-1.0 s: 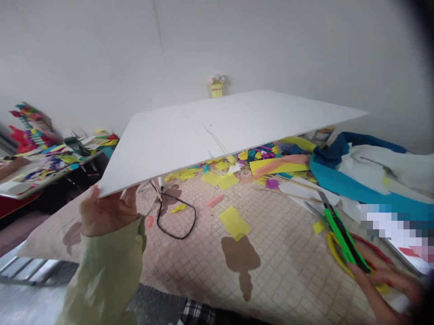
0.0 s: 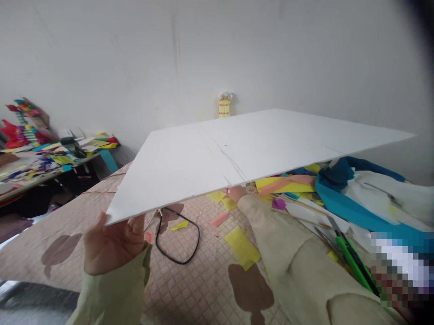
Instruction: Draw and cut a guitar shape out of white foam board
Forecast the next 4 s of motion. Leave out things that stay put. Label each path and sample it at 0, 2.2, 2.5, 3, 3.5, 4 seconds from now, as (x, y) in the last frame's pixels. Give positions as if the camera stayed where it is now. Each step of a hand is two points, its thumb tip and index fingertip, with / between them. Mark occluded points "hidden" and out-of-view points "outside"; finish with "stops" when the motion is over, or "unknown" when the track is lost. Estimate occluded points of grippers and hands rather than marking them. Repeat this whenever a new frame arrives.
white foam board: (234, 152) (239, 182) (257, 198) (277, 214) stops
white marker pen with green tip: hidden (314, 281) outside (336, 281) (343, 295) outside
small white pen cap: hidden hidden hidden (308, 309) (291, 301) (264, 282)
left hand: (99, 213)/(113, 192) (148, 222)/(151, 211) (169, 226)/(170, 224) (214, 281)/(215, 266) (291, 314)/(283, 298) (258, 286)/(267, 281)

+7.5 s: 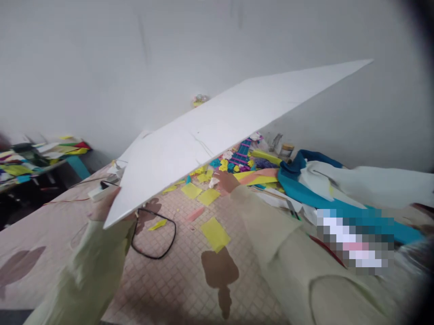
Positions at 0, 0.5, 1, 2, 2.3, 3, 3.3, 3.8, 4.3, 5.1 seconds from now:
white foam board: hidden (231, 146) (244, 201) (241, 211) stops
crumpled white tissue: (214, 181) (246, 211) (333, 292) (230, 226) (227, 225) (225, 231) (224, 229) (221, 240) (222, 245) (221, 248)

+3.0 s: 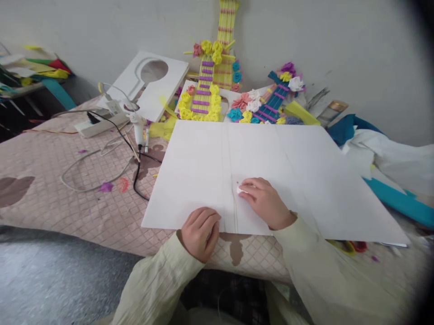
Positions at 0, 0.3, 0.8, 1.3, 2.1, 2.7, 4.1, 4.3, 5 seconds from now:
crumpled white tissue: (241, 190) (241, 188) (237, 199) (239, 204) (237, 207) hidden (239, 230) (250, 246) (258, 273)
left hand: (216, 225)/(224, 219) (216, 225)/(225, 217) (218, 226)/(225, 216) (218, 225)/(224, 216) (218, 225)/(225, 216) (218, 224)/(225, 217) (219, 223)/(225, 218) (218, 223)/(225, 218) (251, 280)/(261, 260)
right hand: (241, 192)/(238, 192) (244, 191)/(238, 198) (247, 199)/(242, 205) (248, 200)/(238, 206) (245, 206)/(237, 211) (243, 207)/(236, 210) (245, 228)/(239, 232) (252, 244)/(258, 249) (268, 259)/(271, 252)

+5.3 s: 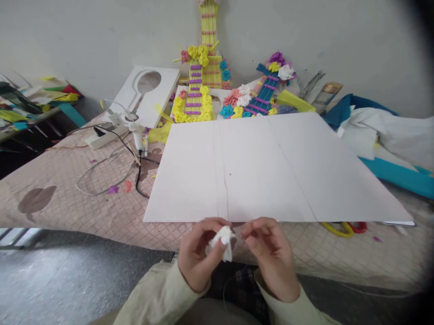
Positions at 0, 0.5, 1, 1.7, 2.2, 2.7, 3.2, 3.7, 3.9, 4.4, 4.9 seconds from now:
crumpled white tissue: (223, 241) (213, 187) (210, 185) (219, 188) (221, 187) (221, 187) (211, 172) (211, 190) (211, 189) (213, 211) (191, 206)
left hand: (221, 240)/(224, 233) (209, 186)/(216, 185) (212, 193)/(212, 195) (216, 183)/(222, 187) (221, 183)/(224, 187) (221, 183)/(224, 186) (214, 171)/(217, 171) (209, 187)/(218, 191) (215, 189)/(219, 192) (212, 204)/(222, 209) (196, 204)/(207, 202)
right hand: (250, 237)/(257, 229) (268, 202)/(268, 192) (265, 204)/(264, 195) (266, 205)/(262, 201) stops

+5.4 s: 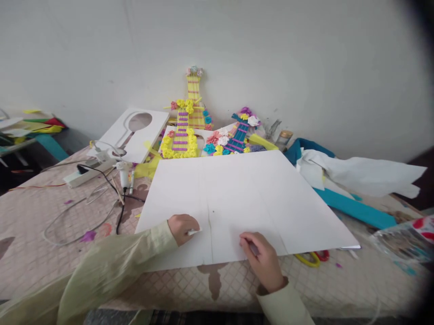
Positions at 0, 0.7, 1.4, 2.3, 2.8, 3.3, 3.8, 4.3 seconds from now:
crumpled white tissue: (193, 232) (199, 224) (197, 192) hidden hidden (194, 184) (194, 184) (197, 188)
left hand: (191, 231)/(199, 233) (195, 223)/(201, 224) (195, 193)/(200, 194) (196, 160)/(199, 160) (197, 166)/(198, 165) (194, 183)/(197, 184) (195, 186)/(197, 186) (197, 189)/(201, 190)

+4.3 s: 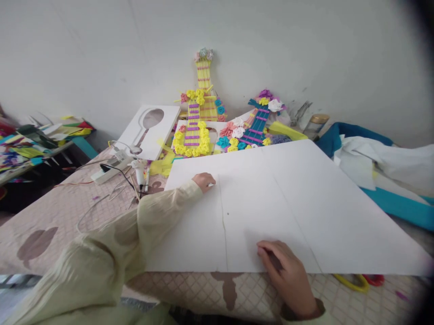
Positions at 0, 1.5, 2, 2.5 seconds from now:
crumpled white tissue: (210, 185) (209, 232) (211, 251) (214, 272)
left hand: (211, 186)/(215, 187) (218, 236)/(218, 237) (221, 279)/(219, 276) (215, 277)/(213, 278)

